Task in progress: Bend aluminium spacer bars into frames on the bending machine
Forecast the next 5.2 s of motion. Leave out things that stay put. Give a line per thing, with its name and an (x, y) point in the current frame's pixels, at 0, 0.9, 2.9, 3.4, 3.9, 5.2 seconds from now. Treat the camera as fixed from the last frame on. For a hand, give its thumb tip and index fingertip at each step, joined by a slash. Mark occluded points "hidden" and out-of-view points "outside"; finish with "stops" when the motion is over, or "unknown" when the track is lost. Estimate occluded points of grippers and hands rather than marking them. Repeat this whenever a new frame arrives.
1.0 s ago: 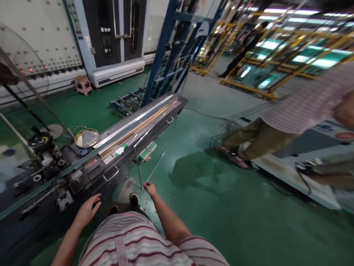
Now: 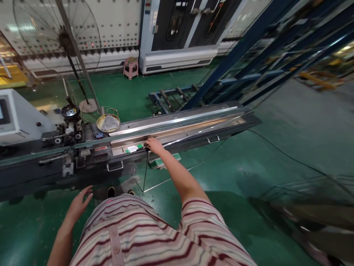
rectangular aluminium spacer frame: (180, 140) (188, 136) (145, 141) (185, 112) (197, 100) (77, 124)
left hand: (92, 193)/(92, 187) (99, 188)/(99, 182) unknown
right hand: (148, 146)/(146, 145) (165, 143)/(165, 147) (127, 146)/(129, 145) (168, 119)/(168, 118) (193, 107)/(198, 105) (98, 127)/(106, 128)

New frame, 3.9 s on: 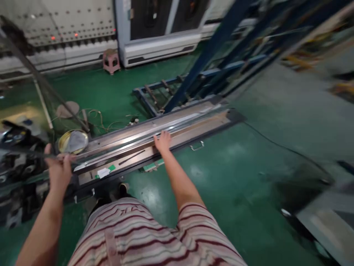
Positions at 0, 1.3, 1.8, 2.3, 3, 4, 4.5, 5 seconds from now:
rectangular aluminium spacer frame: (149, 138) outside (33, 172) outside outside outside (90, 157) (79, 162)
left hand: (72, 154)/(57, 144) outside unknown
right hand: (154, 137)/(162, 132) (23, 182)/(39, 178) (39, 165)/(56, 158) outside outside unknown

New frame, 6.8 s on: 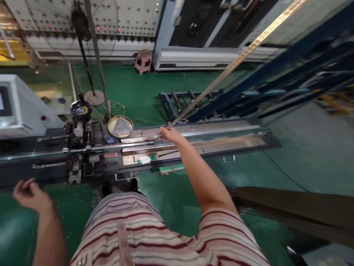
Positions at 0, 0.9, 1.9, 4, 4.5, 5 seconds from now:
rectangular aluminium spacer frame: (163, 132) (42, 149) (101, 151) (144, 140) (161, 130) (97, 141)
left hand: (40, 185)/(28, 183) outside (46, 158)/(19, 153) unknown
right hand: (160, 128)/(157, 134) (37, 160)/(37, 164) (111, 133)/(111, 126) (162, 137)/(176, 134) (154, 130)/(152, 134) (93, 145)/(92, 148)

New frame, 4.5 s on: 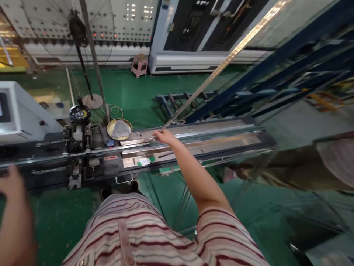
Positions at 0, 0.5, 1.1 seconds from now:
rectangular aluminium spacer frame: (160, 132) (98, 144) (6, 158)
right hand: (154, 132)/(152, 135) (95, 148)/(93, 151) outside/(1, 172)

